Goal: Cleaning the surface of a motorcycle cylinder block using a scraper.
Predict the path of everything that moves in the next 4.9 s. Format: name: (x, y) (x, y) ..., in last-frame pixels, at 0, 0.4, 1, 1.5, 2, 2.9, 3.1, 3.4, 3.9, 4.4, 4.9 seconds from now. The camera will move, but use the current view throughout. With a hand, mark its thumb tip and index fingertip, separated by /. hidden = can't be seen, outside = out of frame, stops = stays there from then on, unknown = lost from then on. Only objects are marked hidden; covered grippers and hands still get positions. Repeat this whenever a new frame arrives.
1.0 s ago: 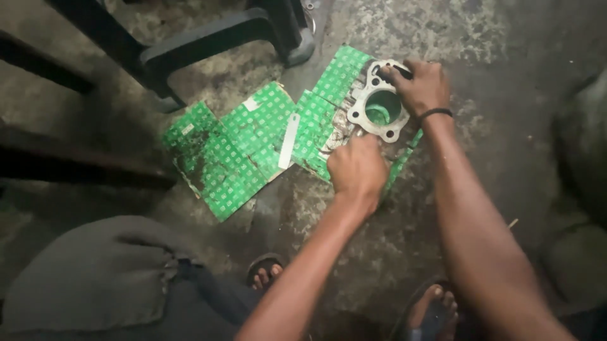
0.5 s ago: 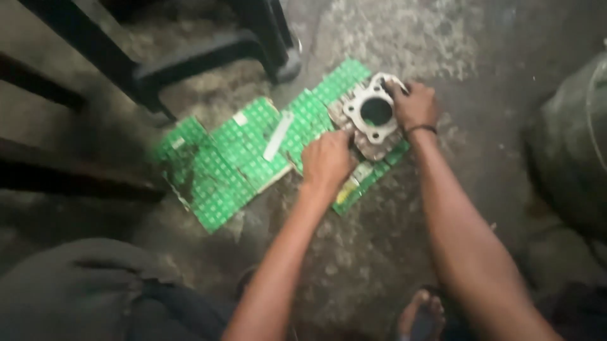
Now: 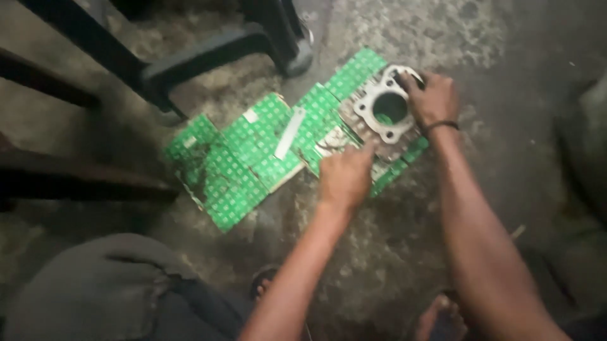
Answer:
left hand: (361, 160)/(370, 144) (364, 159)/(371, 142) (375, 158)/(378, 152) (347, 180)/(346, 178) (360, 155)/(354, 157) (362, 162)/(359, 164) (362, 154)/(362, 157) (364, 152)/(363, 148) (370, 143)/(372, 149) (372, 157)/(373, 160) (370, 154)/(373, 160)

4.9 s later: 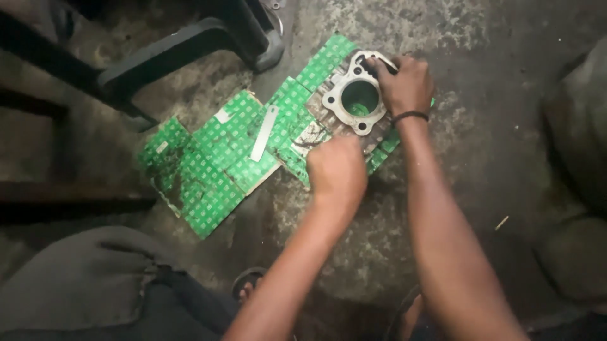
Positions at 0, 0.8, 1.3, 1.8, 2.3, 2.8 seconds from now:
metal motorcycle cylinder block: (358, 100) (362, 96) (359, 97) (359, 92) (364, 88) (360, 84)
dark-handled scraper: hidden (313, 144) (303, 137) (294, 131) (279, 109) (272, 66)
left hand: (346, 150)/(349, 157) (319, 147)/(308, 147) (336, 149)/(336, 150) (306, 132)/(289, 134) (294, 105)/(282, 102) (249, 28)/(268, 36)
right hand: (370, 59)/(389, 60) (384, 60)/(401, 67) (381, 60)/(399, 66) (389, 59)/(411, 72) (396, 68)/(431, 72) (347, 52)/(381, 37)

